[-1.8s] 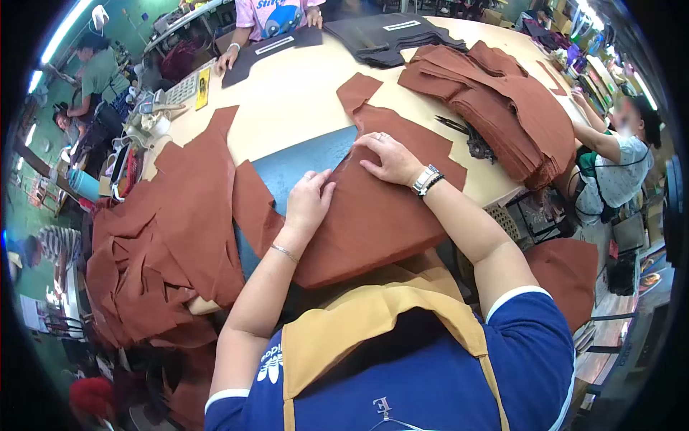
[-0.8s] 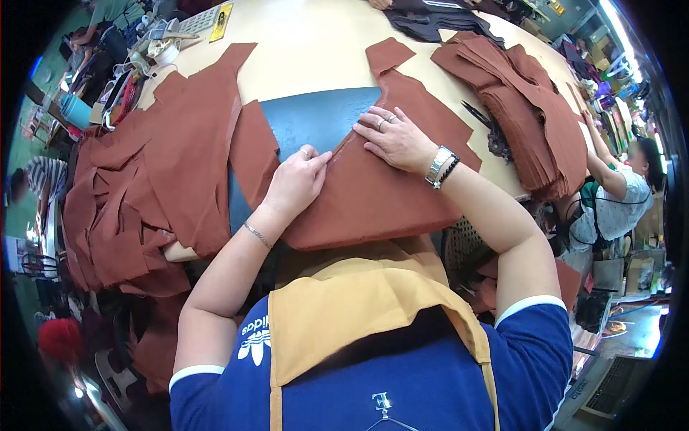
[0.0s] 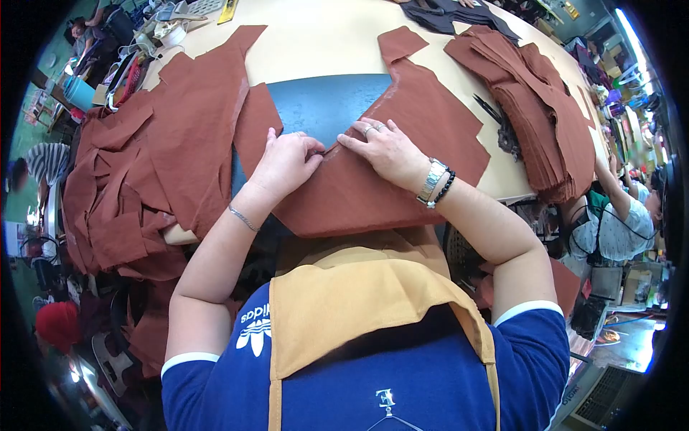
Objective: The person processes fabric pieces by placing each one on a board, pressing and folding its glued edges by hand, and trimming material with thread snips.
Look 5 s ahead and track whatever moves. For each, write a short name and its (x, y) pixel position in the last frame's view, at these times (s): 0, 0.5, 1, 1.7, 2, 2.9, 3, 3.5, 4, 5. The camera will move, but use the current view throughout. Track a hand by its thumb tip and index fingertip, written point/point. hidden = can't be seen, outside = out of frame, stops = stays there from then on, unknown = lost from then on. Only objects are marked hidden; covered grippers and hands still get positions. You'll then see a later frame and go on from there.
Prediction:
rust-brown fabric piece: (366, 189) (362, 195) (355, 192) (356, 180) (360, 173) (78, 334) (89, 331) (183, 330) (157, 335) hidden
rust-brown fabric piece: (199, 129) (199, 129) (199, 129) (199, 129) (199, 129) (199, 129) (199, 129) (199, 129) (199, 129) (339, 126)
left hand: (316, 156)/(319, 152) (305, 159)/(309, 157) (286, 160)/(296, 158) (289, 209)/(266, 187) (324, 212)/(304, 183) unknown
right hand: (366, 151)/(344, 136) (353, 162)/(331, 147) (349, 164)/(321, 151) (354, 181)/(341, 143) (353, 177)/(369, 129) (389, 135)/(389, 120) (388, 135)/(388, 120) unknown

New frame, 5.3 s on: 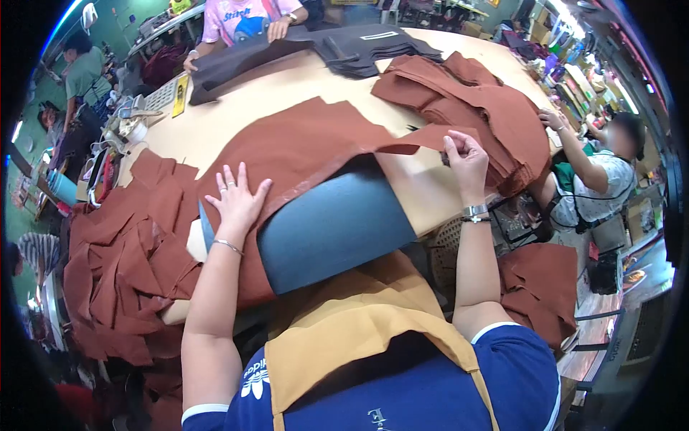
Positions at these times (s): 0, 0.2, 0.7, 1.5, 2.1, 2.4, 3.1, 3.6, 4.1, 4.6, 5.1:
rust-brown fabric piece: (291, 151) (290, 144) (281, 146) (290, 149) (270, 164) (273, 167) (271, 153) (268, 156) (271, 154) (275, 153) (274, 147)
black thread snips: (416, 128) hidden hidden hidden (419, 132) (419, 134) (371, 172) (305, 197) (306, 199) stops
left hand: (269, 183)/(239, 165) (251, 175)/(237, 153) (250, 221)/(229, 191) (276, 196)/(260, 168) (228, 233)/(198, 228) (239, 237)/(229, 242) (264, 211)/(268, 203) (263, 213)/(263, 198) (262, 211)/(260, 197) (262, 212)/(260, 196) (265, 216)/(262, 197)
right hand: (447, 139)/(448, 134) (437, 139)/(443, 137) (409, 141)/(398, 135) (418, 135)/(415, 132) (419, 140)/(422, 129) (424, 140)/(426, 137) (370, 151)/(361, 161) (297, 187)/(291, 206) (300, 189)/(299, 208) stops

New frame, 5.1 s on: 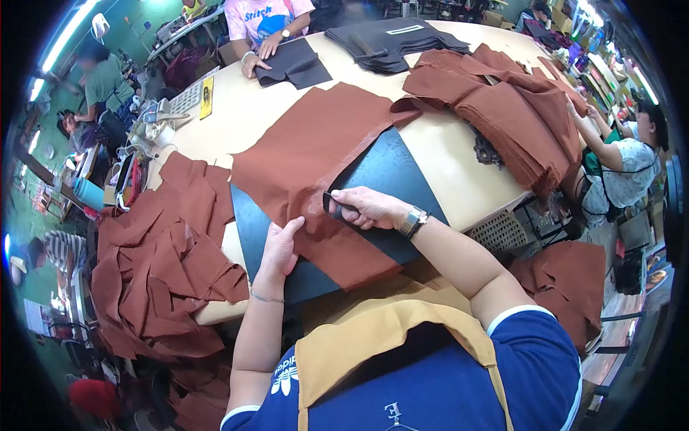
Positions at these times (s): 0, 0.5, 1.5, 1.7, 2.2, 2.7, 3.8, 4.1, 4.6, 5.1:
rust-brown fabric piece: (307, 145) (345, 183) (281, 201) (265, 205) (264, 202) (258, 204) (254, 206) (261, 180) (307, 199) (297, 224)
black thread snips: (340, 204) (368, 260) (401, 130) (410, 134) (379, 187) (355, 174) (348, 177) (396, 165) (465, 150) (465, 150)
left hand: (303, 218)/(299, 198) (289, 296)/(278, 272) (289, 249)/(261, 219) (332, 195)/(322, 180) (332, 179)/(328, 177) (325, 176)/(322, 173) (325, 176)/(322, 174) (322, 212)/(313, 177) (308, 160)/(267, 141) (316, 249)/(288, 203)
right hand: (334, 191)/(335, 212) (368, 260)/(379, 275) (401, 135)/(400, 126) (410, 139)/(407, 130) (371, 172)/(367, 186) (350, 163)/(341, 180) (346, 165)/(339, 181) (391, 152)/(386, 165) (367, 221)/(375, 187) (425, 182)/(420, 174)

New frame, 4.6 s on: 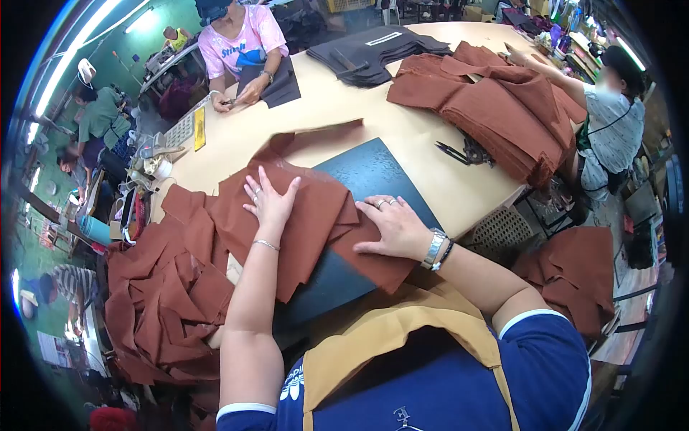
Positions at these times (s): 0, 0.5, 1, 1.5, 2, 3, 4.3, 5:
rust-brown fabric piece: (301, 221) (295, 246) (321, 259) (333, 261) (333, 257) (322, 260) (368, 250) (358, 250)
left hand: (300, 182)/(259, 168) (315, 268)/(284, 226) (365, 222)/(351, 207) (359, 211)/(352, 203) (339, 207)/(345, 205) (314, 204)/(322, 202) (368, 275)/(349, 237) (320, 233)/(321, 227)
right hand: (360, 236)/(365, 203) (415, 191)/(409, 184) (430, 119)/(420, 114) (378, 198)/(366, 193) (381, 201)/(373, 200) (359, 214)/(346, 204) (364, 191)/(361, 183) (362, 204)/(341, 197)

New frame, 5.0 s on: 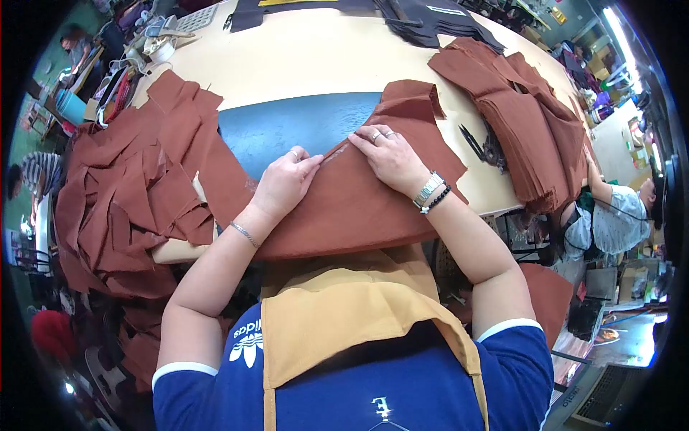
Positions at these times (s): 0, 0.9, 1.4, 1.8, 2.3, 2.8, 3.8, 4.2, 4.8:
rust-brown fabric piece: (350, 199) (345, 204) (341, 211) (333, 209) (327, 211) (324, 215) (324, 212) (145, 301) (103, 401)
left hand: (315, 166)/(320, 159) (296, 182)/(301, 176) (285, 190)/(289, 184) (275, 194)/(273, 190) (261, 195)/(266, 193) (245, 191)/(250, 193) (232, 234)/(214, 230) (74, 278)/(80, 262) unknown
right hand: (371, 152)/(353, 136) (341, 176)/(323, 156) (326, 191)/(310, 170) (321, 193)/(303, 173) (313, 198)/(292, 179) (305, 199)/(279, 185) (318, 211)/(315, 183) (342, 168)/(339, 158) (349, 165)/(346, 159)

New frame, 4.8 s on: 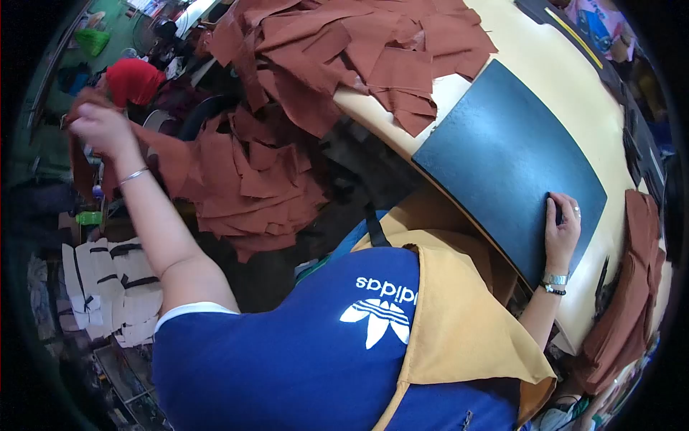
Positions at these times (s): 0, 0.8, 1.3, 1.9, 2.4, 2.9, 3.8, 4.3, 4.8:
rust-brown fabric piece: (140, 151) (345, 159) stops
rust-brown fabric piece: hidden hidden hidden hidden outside outside (572, 170) (548, 163) (652, 195)
left hand: (83, 105)/(89, 115) (281, 18)/(270, 5) outside outside (442, 33)/(418, 3) outside/(278, 1) (473, 210)/(472, 202) (480, 125)/(483, 92) (456, 56)/(454, 36)
right hand: (553, 201)/(554, 195) (555, 202)/(558, 200) (557, 202)/(559, 198) (559, 199)/(561, 197) (559, 199)/(561, 197) (560, 201)/(562, 201) (595, 233)/(596, 224) (584, 171)/(592, 166) (642, 290)/(644, 290)

